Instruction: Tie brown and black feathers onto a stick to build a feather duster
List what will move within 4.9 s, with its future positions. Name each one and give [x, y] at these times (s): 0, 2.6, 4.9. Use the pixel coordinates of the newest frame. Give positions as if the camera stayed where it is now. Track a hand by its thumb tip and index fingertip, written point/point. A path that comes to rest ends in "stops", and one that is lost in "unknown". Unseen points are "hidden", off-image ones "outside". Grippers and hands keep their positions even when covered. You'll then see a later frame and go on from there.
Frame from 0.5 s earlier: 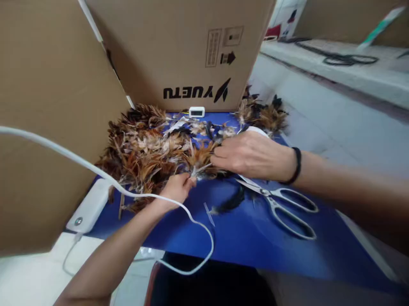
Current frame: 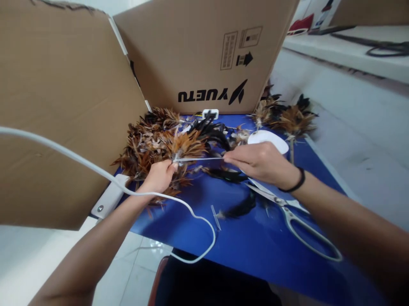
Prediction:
brown and black feather duster on a stick: [183, 150] [198, 139] [206, 167]
thin white ribbon: [201, 159] [212, 170] [222, 192]
left hand: [175, 166]/[173, 174] [197, 155]/[197, 159] [214, 169]/[219, 172]
right hand: [228, 161]/[224, 162] [239, 208]/[217, 193] [152, 163]/[156, 162]

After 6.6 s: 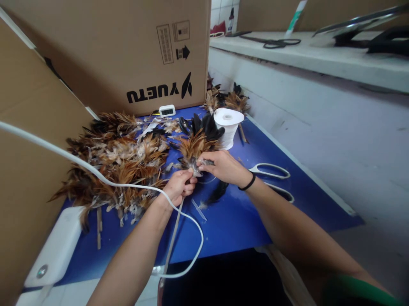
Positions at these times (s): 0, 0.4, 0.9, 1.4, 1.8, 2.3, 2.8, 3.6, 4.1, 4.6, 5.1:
brown and black feather duster on a stick: [194, 151] [193, 152] [192, 155] [192, 152] [194, 153] [194, 154] [195, 153] [187, 149] [186, 150] [185, 148] [185, 146]
thin white ribbon: [207, 182] [207, 182] [209, 182] [205, 183] [204, 182] [205, 182] [204, 181] [192, 172] [192, 170] [189, 168] [188, 167]
left hand: [198, 168]/[193, 176] [196, 169]/[196, 176] [194, 169]/[193, 177] [194, 166]/[193, 176] [195, 167]/[195, 180] [195, 169]/[196, 180] [199, 168]/[197, 181] [191, 162]/[189, 173] [192, 162]/[189, 173] [190, 161]/[188, 171] [188, 161]/[188, 171]
right hand: [200, 167]/[198, 167] [199, 166]/[197, 167] [208, 150]/[206, 157] [202, 167]/[196, 171] [201, 168]/[198, 173] [201, 167]/[197, 171] [201, 167]/[197, 171] [196, 172]/[195, 168] [196, 168]/[193, 167] [190, 167]/[191, 170] [190, 167]/[193, 169]

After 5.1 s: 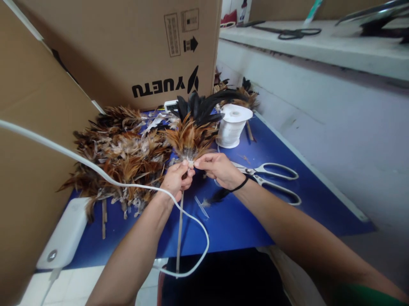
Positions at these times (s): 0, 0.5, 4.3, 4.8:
brown and black feather duster on a stick: [190, 142] [197, 142] [214, 145] [197, 141]
left hand: [192, 158]/[192, 168] [194, 162]/[196, 172] [203, 170]/[193, 172] [193, 164]/[183, 165]

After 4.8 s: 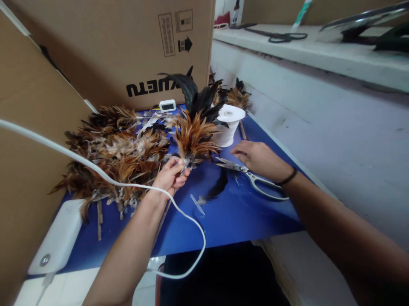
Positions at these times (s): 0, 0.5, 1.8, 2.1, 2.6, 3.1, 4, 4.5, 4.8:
brown and black feather duster on a stick: [192, 140] [194, 142] [216, 166] [215, 164] [216, 167] [218, 168] [220, 165] stops
large silver scissors: [253, 178] [255, 174] [217, 146] [204, 139] [198, 147] [200, 147] [211, 144] [209, 146] [211, 149]
thin white ribbon: [184, 164] [184, 165] [193, 167] [194, 168] [195, 169] [197, 170] [201, 170] stops
left hand: [189, 162]/[179, 164] [189, 163]/[180, 164] [200, 175]/[201, 177] [201, 175]/[202, 179] [201, 176]/[202, 181] [202, 177]/[204, 180] [204, 178]/[209, 173] stops
right hand: [237, 154]/[230, 156] [266, 183]/[253, 172] [225, 156]/[223, 146] [224, 139]/[213, 133] [218, 145]/[206, 143] [215, 148]/[205, 145] [226, 141]/[211, 143] [223, 145]/[207, 147] [223, 146]/[210, 150]

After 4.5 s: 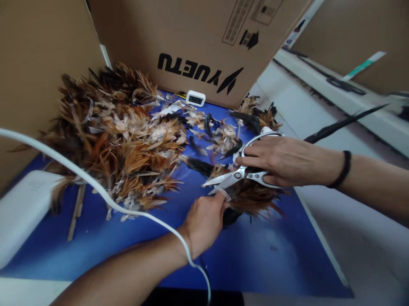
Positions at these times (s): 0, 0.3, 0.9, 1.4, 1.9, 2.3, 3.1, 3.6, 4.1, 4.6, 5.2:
brown and black feather duster on a stick: [249, 195] [251, 196] [247, 183] [238, 162] [239, 163] [241, 158] [235, 164] [231, 161] [234, 163] [244, 168] [252, 171]
large silver scissors: [249, 170] [248, 174] [277, 159] [296, 229] [337, 258] stops
thin white ribbon: [222, 191] [224, 194] [211, 182] [208, 179] [210, 180] [205, 159] [213, 187] [210, 182] [214, 184] [221, 189] [224, 191]
left hand: [225, 204]/[230, 197] [225, 204]/[231, 199] [220, 195]/[221, 201] [220, 182]/[211, 183] [221, 184]/[211, 184] [212, 184]/[211, 182] [221, 180]/[211, 183] [219, 180]/[211, 184] [221, 180]/[210, 180] [229, 183]/[212, 183] [236, 190]/[218, 192]
right hand: [260, 173]/[239, 167] [259, 174]/[239, 171] [283, 167]/[274, 150] [294, 233]/[296, 222] [277, 230]/[262, 216] [210, 174]/[205, 175] [220, 192]/[217, 195] [210, 186]/[212, 191] [209, 187]/[215, 197] [215, 186]/[219, 199] [221, 186]/[216, 195]

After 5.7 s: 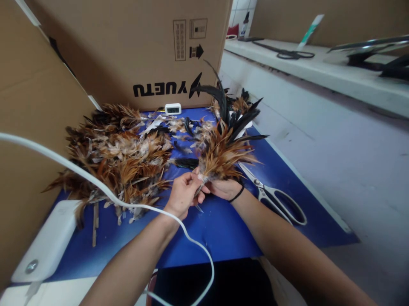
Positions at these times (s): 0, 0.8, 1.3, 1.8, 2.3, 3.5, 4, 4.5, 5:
brown and black feather duster on a stick: [219, 156] [224, 149] [223, 150] [219, 148] [215, 148] [212, 148] [208, 146] stops
left hand: [206, 174]/[201, 183] [206, 175]/[200, 183] [205, 175]/[201, 184] [202, 173]/[197, 177] [200, 172]/[196, 175] [205, 173]/[198, 177] [201, 171]/[197, 175] stops
right hand: [197, 173]/[194, 180] [196, 174]/[197, 176] [201, 170]/[202, 175] [199, 170]/[199, 175] [200, 170]/[196, 173] [204, 172]/[201, 175] [204, 175]/[195, 173] [201, 175]/[197, 176] [201, 176]/[197, 176]

